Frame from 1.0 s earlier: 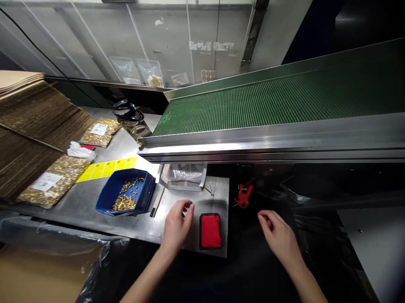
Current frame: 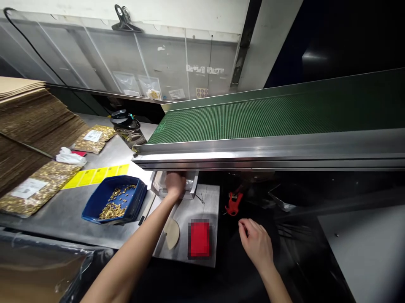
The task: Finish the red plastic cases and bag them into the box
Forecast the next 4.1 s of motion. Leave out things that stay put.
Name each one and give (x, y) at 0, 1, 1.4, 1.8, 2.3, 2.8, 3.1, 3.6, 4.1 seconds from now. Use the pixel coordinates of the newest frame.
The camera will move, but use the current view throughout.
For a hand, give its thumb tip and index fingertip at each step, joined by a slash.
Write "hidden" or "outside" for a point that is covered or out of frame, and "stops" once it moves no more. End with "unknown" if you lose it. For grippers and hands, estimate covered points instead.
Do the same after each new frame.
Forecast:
red plastic case with black trim: (199, 238) (199, 238) (199, 238) (199, 238) (220, 229) (212, 280) (216, 275) (220, 270) (221, 248)
small clear plastic bag: hidden (200, 236) (183, 259) (157, 291) (183, 267) (209, 253) (210, 251) (210, 248) (218, 244)
right hand: (243, 225)/(240, 226) (214, 239)/(217, 252) (197, 244)/(197, 250) (196, 266)/(194, 275) (221, 247)/(222, 246) (218, 302)/outside (220, 294)/(224, 299) (219, 284)/(219, 288) (229, 260)/(224, 262)

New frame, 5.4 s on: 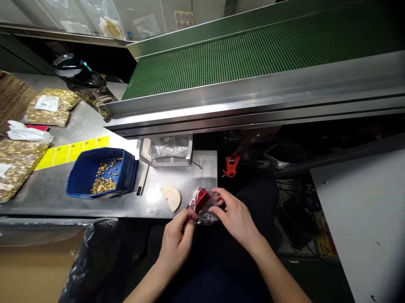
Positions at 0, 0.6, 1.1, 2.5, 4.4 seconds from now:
red plastic case with black trim: (201, 201) (198, 203) (200, 205) (198, 241) outside
small clear plastic bag: (204, 206) (199, 206) (200, 208) (199, 238) outside
left hand: (193, 219)/(196, 222) (183, 212)/(184, 206) (184, 219)/(191, 208) (197, 221)/(207, 204) outside
right hand: (214, 205)/(213, 193) (220, 198)/(216, 199) (223, 210)/(211, 206) (211, 212)/(208, 216) (163, 295)/(173, 279)

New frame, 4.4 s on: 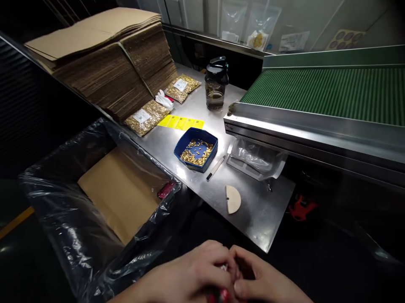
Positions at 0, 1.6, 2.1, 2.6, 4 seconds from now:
red plastic case with black trim: (219, 295) (158, 181) stops
small clear plastic bag: (221, 288) (158, 181) stops
left hand: outside (153, 160)/(153, 159) (203, 151)/(198, 149) (209, 145)/(204, 147) (310, 241)/(311, 237)
right hand: (237, 279)/(235, 270) (269, 250)/(263, 255) unknown

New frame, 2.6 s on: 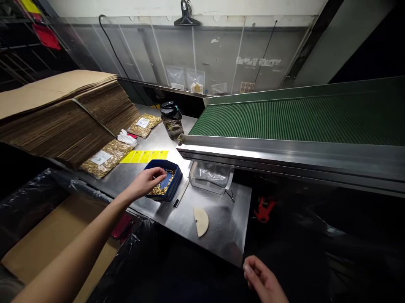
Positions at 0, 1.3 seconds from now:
left hand: (168, 177)/(166, 180) (245, 243)/(247, 239)
right hand: (244, 262)/(244, 275) (255, 238)/(252, 237)

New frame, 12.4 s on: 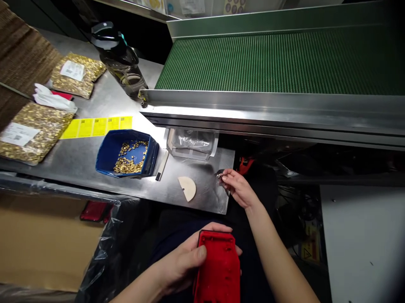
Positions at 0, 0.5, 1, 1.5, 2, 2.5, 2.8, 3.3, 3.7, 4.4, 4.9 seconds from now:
red plastic case with black trim: (218, 268) (219, 267) (217, 269) (220, 263) (220, 263) (222, 268) (218, 276) (218, 276) (218, 276) (203, 235) (202, 226)
small metal clippers: (222, 178) (218, 186) (213, 190) (231, 203) (218, 239) (219, 239) (222, 236) (216, 239) (239, 191) (205, 177) (205, 177)
left hand: (206, 250)/(229, 233) (207, 247)/(230, 231) (203, 265)/(228, 230) (219, 282)/(224, 222) (227, 285)/(229, 222) (228, 290)/(229, 224) (213, 264)/(229, 234) (217, 269)/(232, 241) (210, 274)/(230, 235) (211, 240)/(204, 208) (193, 201)/(205, 202)
right hand: (221, 176)/(221, 175) (216, 188)/(213, 184) (217, 193)/(211, 187) (232, 211)/(230, 201) (222, 251)/(219, 243) (228, 243)/(223, 243) (233, 249)/(224, 239) (228, 249)/(219, 242) (240, 199)/(241, 192) (221, 197)/(220, 197) (211, 248)/(208, 253)

